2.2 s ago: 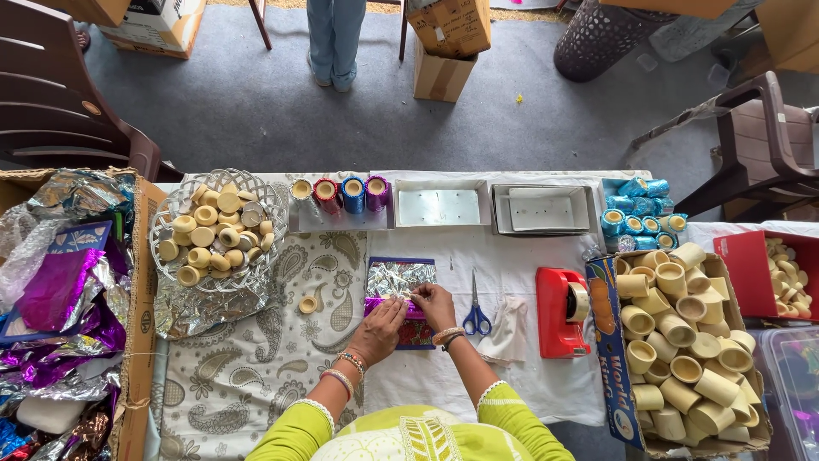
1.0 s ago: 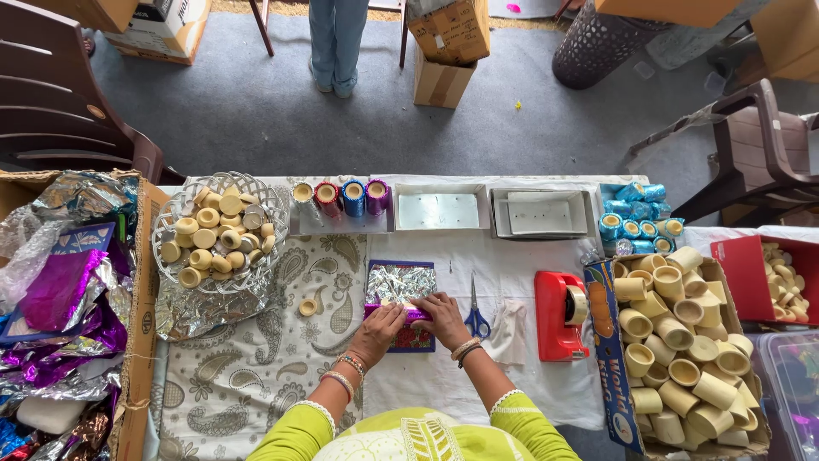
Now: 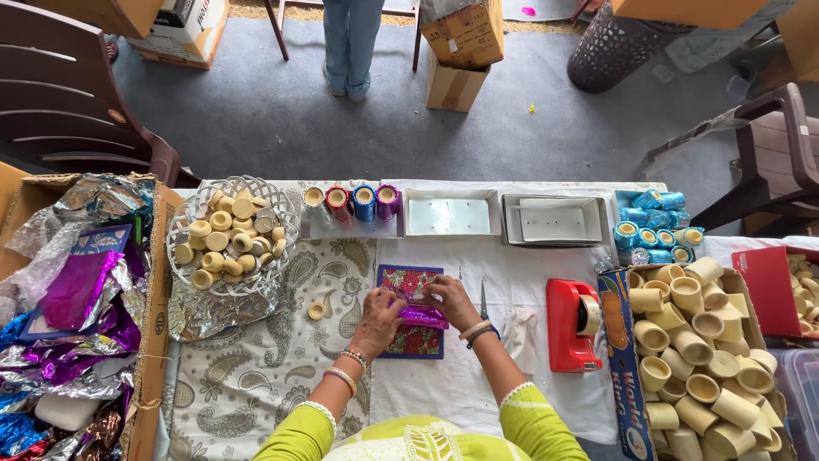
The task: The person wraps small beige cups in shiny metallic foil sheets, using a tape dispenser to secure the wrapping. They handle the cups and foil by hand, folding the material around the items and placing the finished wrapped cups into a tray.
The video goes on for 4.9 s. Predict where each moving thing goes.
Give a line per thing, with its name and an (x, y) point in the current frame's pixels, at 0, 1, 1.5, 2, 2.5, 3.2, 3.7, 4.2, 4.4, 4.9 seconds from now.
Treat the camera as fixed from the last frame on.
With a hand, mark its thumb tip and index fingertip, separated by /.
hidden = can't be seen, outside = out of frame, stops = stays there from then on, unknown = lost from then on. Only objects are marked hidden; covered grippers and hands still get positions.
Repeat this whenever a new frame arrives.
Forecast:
left hand: (398, 319)/(405, 302) (395, 322)/(401, 317) (397, 324)/(403, 318) (397, 322)/(402, 318) (396, 320)/(401, 316) (397, 321)/(401, 317) (389, 328)/(395, 323) (397, 316)/(407, 304) stops
right hand: (425, 300)/(425, 294) (442, 325)/(442, 317) (453, 338)/(451, 328) (441, 335)/(443, 311) (434, 330)/(418, 315) (432, 334)/(419, 317) (431, 329)/(419, 314) (431, 325)/(419, 312) (430, 325)/(420, 313) (444, 325)/(438, 313)

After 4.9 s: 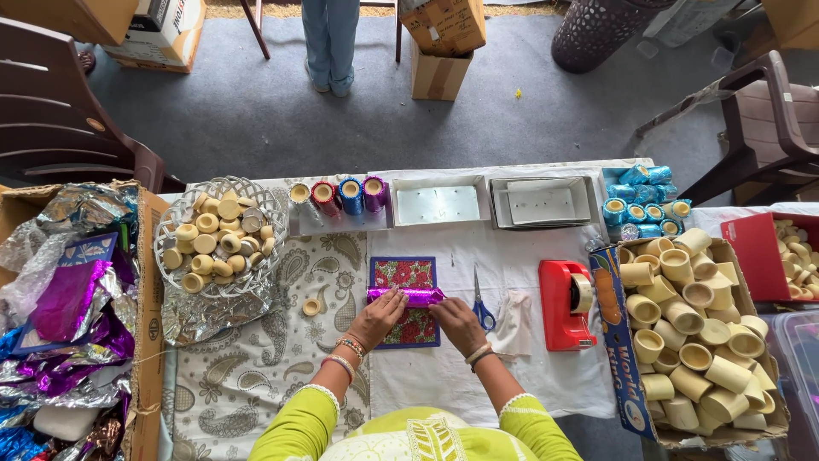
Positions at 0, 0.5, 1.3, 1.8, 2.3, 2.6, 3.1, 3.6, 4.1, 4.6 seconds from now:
right hand: (438, 312)/(431, 301) (444, 292)/(442, 287) (443, 296)/(440, 287) (576, 326)/(580, 322) (589, 330)/(593, 324) (594, 330)/(597, 329) (592, 333)/(593, 334) (596, 344)/(602, 345) (556, 355)/(558, 352) (432, 299)/(432, 298)

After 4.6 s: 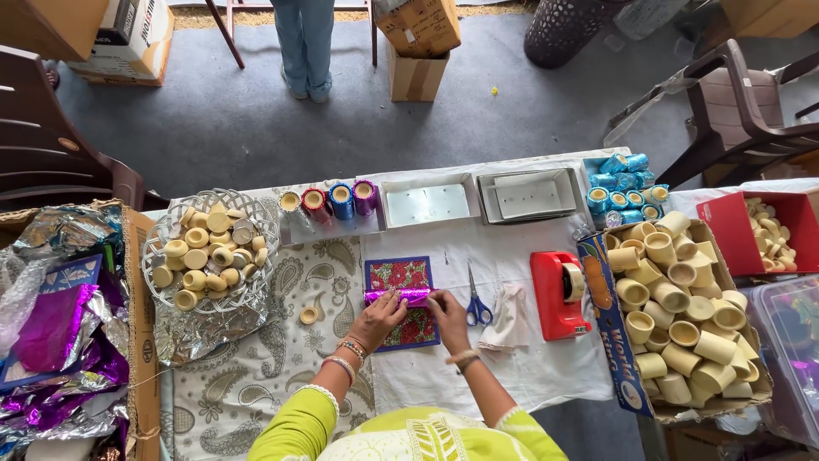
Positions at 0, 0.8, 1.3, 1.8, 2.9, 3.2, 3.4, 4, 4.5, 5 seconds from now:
left hand: (392, 311)/(402, 299) (393, 312)/(401, 303) (398, 311)/(402, 301) (413, 310)/(411, 284) (402, 309)/(402, 278) (401, 310)/(405, 274) (402, 310)/(408, 272) (404, 294)/(409, 280) stops
right hand: (430, 300)/(430, 299) (415, 300)/(422, 290) (433, 311)/(450, 299) (423, 304)/(441, 288) (421, 298)/(413, 291) (424, 300)/(404, 288) (424, 298)/(411, 287) (417, 305)/(424, 287) (415, 300)/(420, 289) (414, 298)/(419, 283)

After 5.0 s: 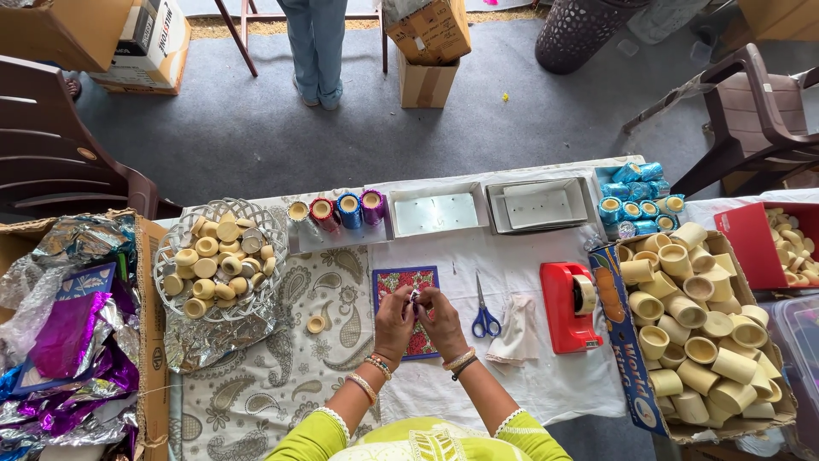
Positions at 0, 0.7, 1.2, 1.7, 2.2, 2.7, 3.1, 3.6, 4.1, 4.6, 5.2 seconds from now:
left hand: (410, 304)/(409, 287) (413, 306)/(410, 286) (416, 307)/(414, 299) (414, 308)/(410, 302) (414, 323)/(417, 309) (408, 323)/(414, 304) (404, 321)/(415, 310) stops
right hand: (418, 307)/(422, 292) (420, 304)/(418, 291) (425, 308)/(425, 300) (419, 308)/(416, 295) (425, 316)/(419, 303) (425, 322)/(420, 304) (478, 318)/(475, 304) (591, 326)/(597, 328) (604, 334)/(602, 332) (599, 344)/(599, 343) (597, 344)/(592, 342)

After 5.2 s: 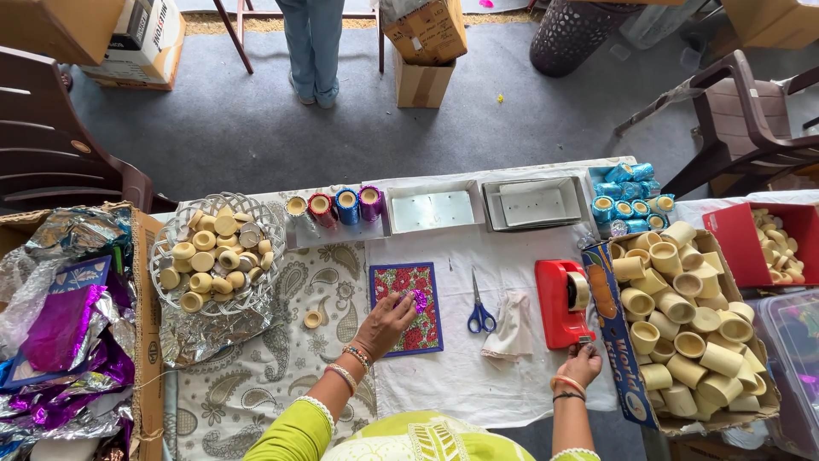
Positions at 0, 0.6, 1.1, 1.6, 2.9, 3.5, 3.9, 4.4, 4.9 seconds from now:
left hand: (402, 315)/(413, 304) (404, 314)/(414, 306) (405, 316)/(413, 309) (404, 317)/(412, 310) (408, 309)/(407, 282) (413, 300)/(415, 284) (407, 287)/(405, 280) (409, 304)/(413, 270) (410, 300)/(408, 289)
right hand: (591, 344)/(586, 342) (440, 307)/(438, 305) (417, 299)/(418, 297) (417, 303)/(425, 294) (418, 302)/(436, 273) (423, 307)/(429, 282) (427, 308)/(424, 287) (422, 300)/(412, 283) (419, 298)/(415, 285)

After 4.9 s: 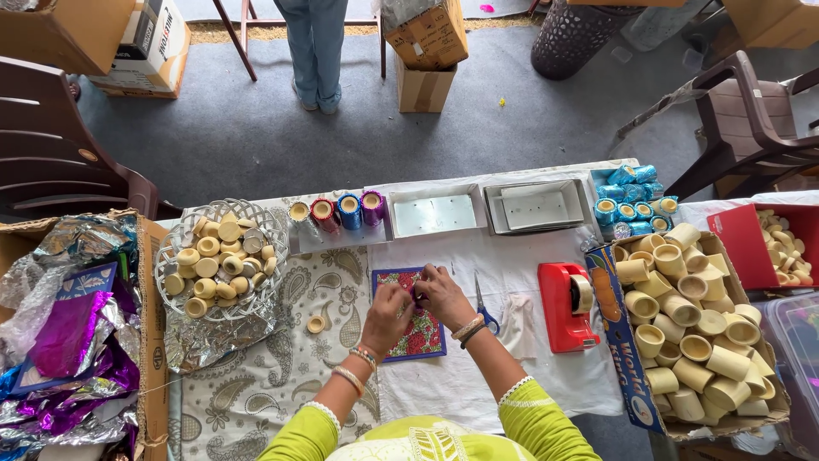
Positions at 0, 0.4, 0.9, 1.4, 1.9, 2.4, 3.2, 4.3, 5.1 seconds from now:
right hand: (422, 304)/(417, 291) (421, 301)/(424, 279) (433, 311)/(426, 299) (428, 309)/(424, 296) (421, 297)/(420, 288) (429, 297)/(426, 290) (434, 289)/(431, 281) (423, 313)/(422, 298) (427, 311)/(422, 302)

